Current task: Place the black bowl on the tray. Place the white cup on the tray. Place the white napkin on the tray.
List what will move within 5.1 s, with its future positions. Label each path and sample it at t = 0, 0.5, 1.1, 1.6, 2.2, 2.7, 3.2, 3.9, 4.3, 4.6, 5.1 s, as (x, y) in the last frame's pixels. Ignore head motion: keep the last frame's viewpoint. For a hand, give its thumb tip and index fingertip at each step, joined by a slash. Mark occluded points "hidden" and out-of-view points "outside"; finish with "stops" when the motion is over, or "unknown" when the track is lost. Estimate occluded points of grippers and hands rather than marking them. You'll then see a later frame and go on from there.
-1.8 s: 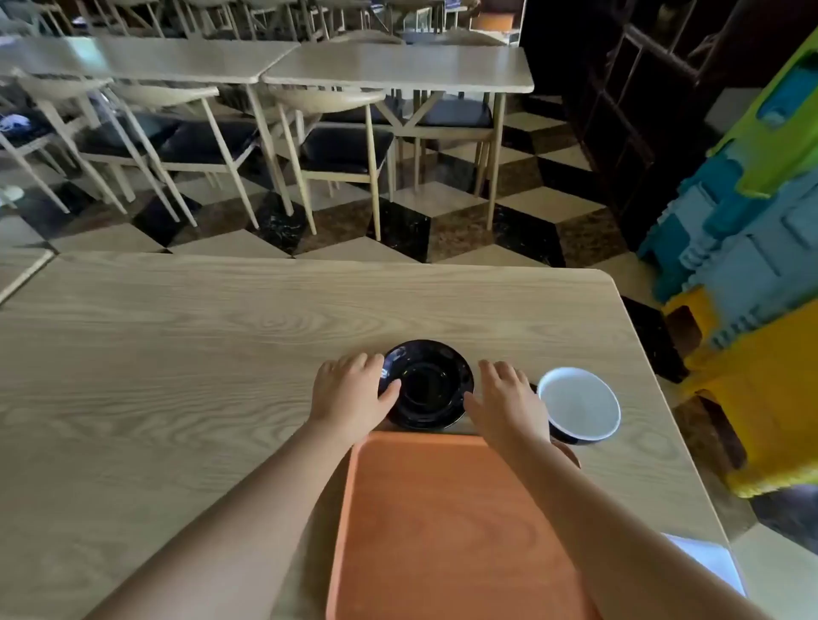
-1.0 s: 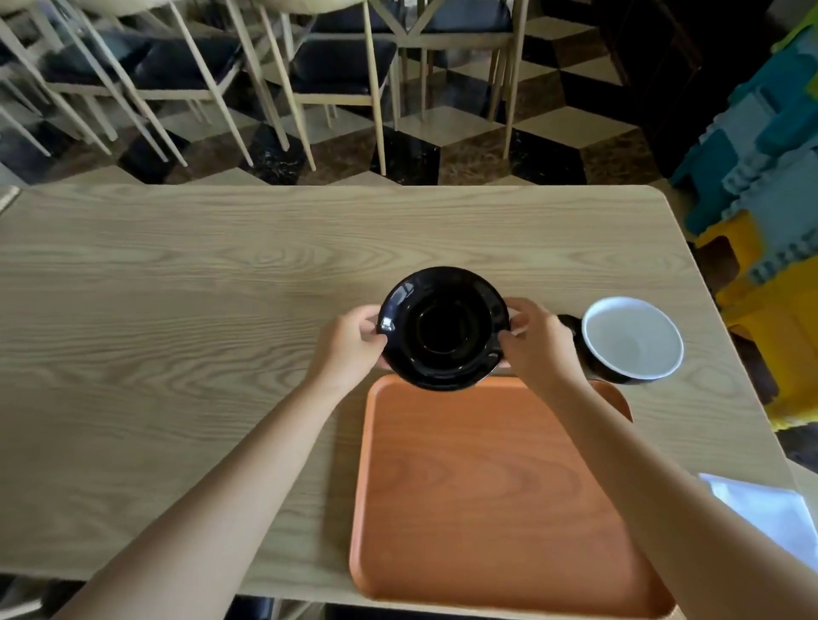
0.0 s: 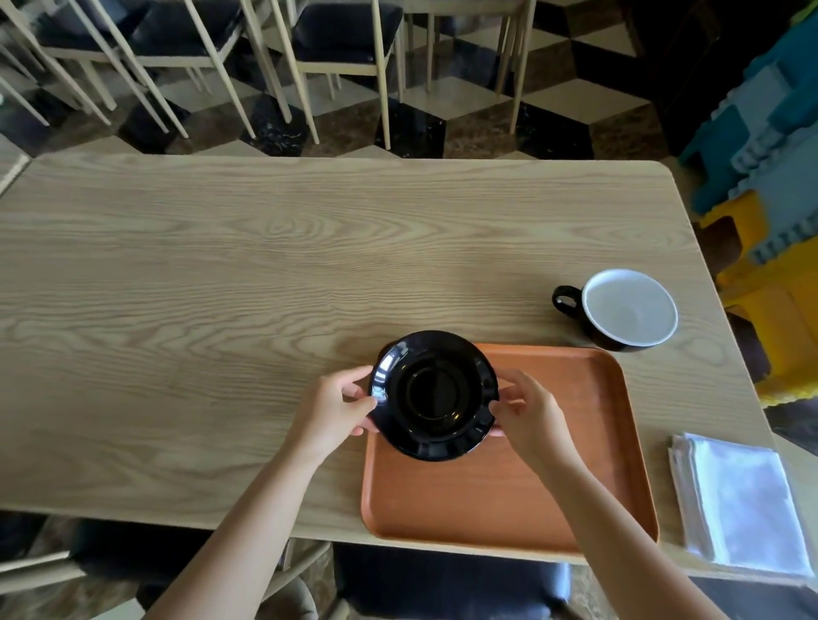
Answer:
white cup with black handle: (628, 311) (628, 311) (624, 309) (607, 361) (600, 370) stops
folded white napkin: (741, 505) (741, 505) (741, 505) (741, 505) (741, 505) (741, 505) (741, 505) (763, 512) (693, 504) (612, 491) (589, 488)
left hand: (372, 399)/(370, 362) (483, 364)/(481, 344) (594, 335)/(584, 298) (568, 406)/(560, 361) (569, 405)/(552, 375) (575, 411)/(557, 366) (714, 576)/(713, 515) (725, 539)/(711, 517) (628, 511)/(595, 455) (577, 529)/(581, 462) (560, 538)/(560, 482)
right hand: (497, 405)/(485, 375) (605, 373)/(597, 358) (638, 350)/(653, 323) (630, 418)/(652, 342) (626, 418)/(642, 343) (631, 422)/(647, 356) (760, 538)/(741, 501) (797, 512)/(795, 469) (742, 511)/(761, 459) (642, 529)/(632, 452) (613, 539)/(608, 481)

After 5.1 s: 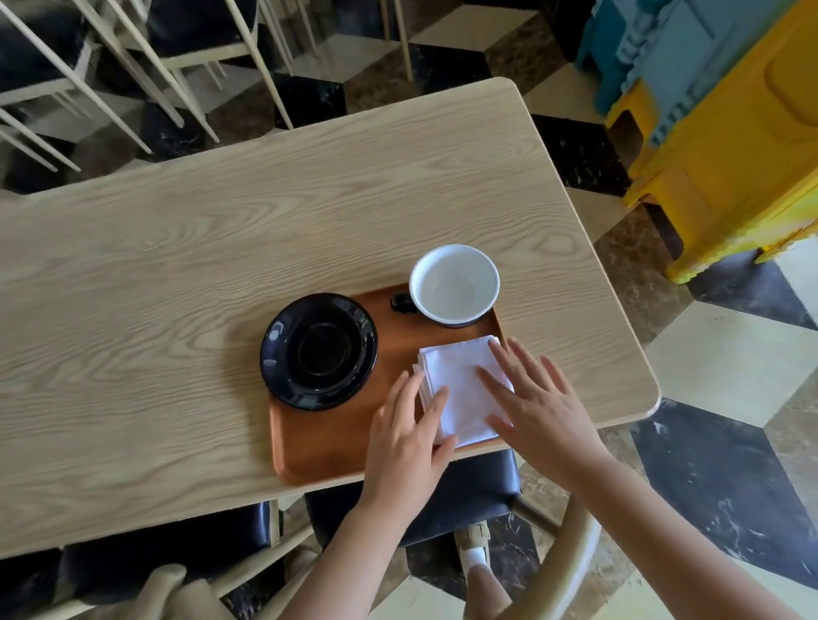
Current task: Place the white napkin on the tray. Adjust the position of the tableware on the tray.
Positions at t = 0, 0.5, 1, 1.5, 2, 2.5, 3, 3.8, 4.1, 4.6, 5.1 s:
black saucer-like bowl: (318, 350) (318, 350) (321, 351) (324, 373) (326, 388) stops
white cup with black handle: (454, 285) (454, 285) (454, 285) (454, 285) (454, 285) (454, 285) (453, 286) (422, 298) stops
folded white napkin: (464, 391) (461, 392) (467, 391) (467, 391) (467, 391) (467, 391) (467, 391) (467, 391) (467, 391) (454, 393) (436, 397)
left hand: (451, 440)/(443, 393) (445, 435)/(442, 393) (320, 440)/(313, 399) (317, 472)/(316, 427) (319, 490)/(317, 443) (351, 362)/(341, 335) (416, 295)/(412, 282) (384, 307)/(376, 290) (446, 400)/(447, 362) (446, 433)/(446, 395) (423, 438)/(430, 403)
right hand: (493, 426)/(486, 381) (488, 413)/(483, 371) (388, 419)/(367, 376) (383, 430)/(372, 395) (386, 448)/(374, 412) (449, 324)/(450, 301) (497, 281)/(486, 266) (464, 293)/(454, 281) (481, 381)/(475, 340) (484, 408)/(480, 375) (464, 412)/(462, 384)

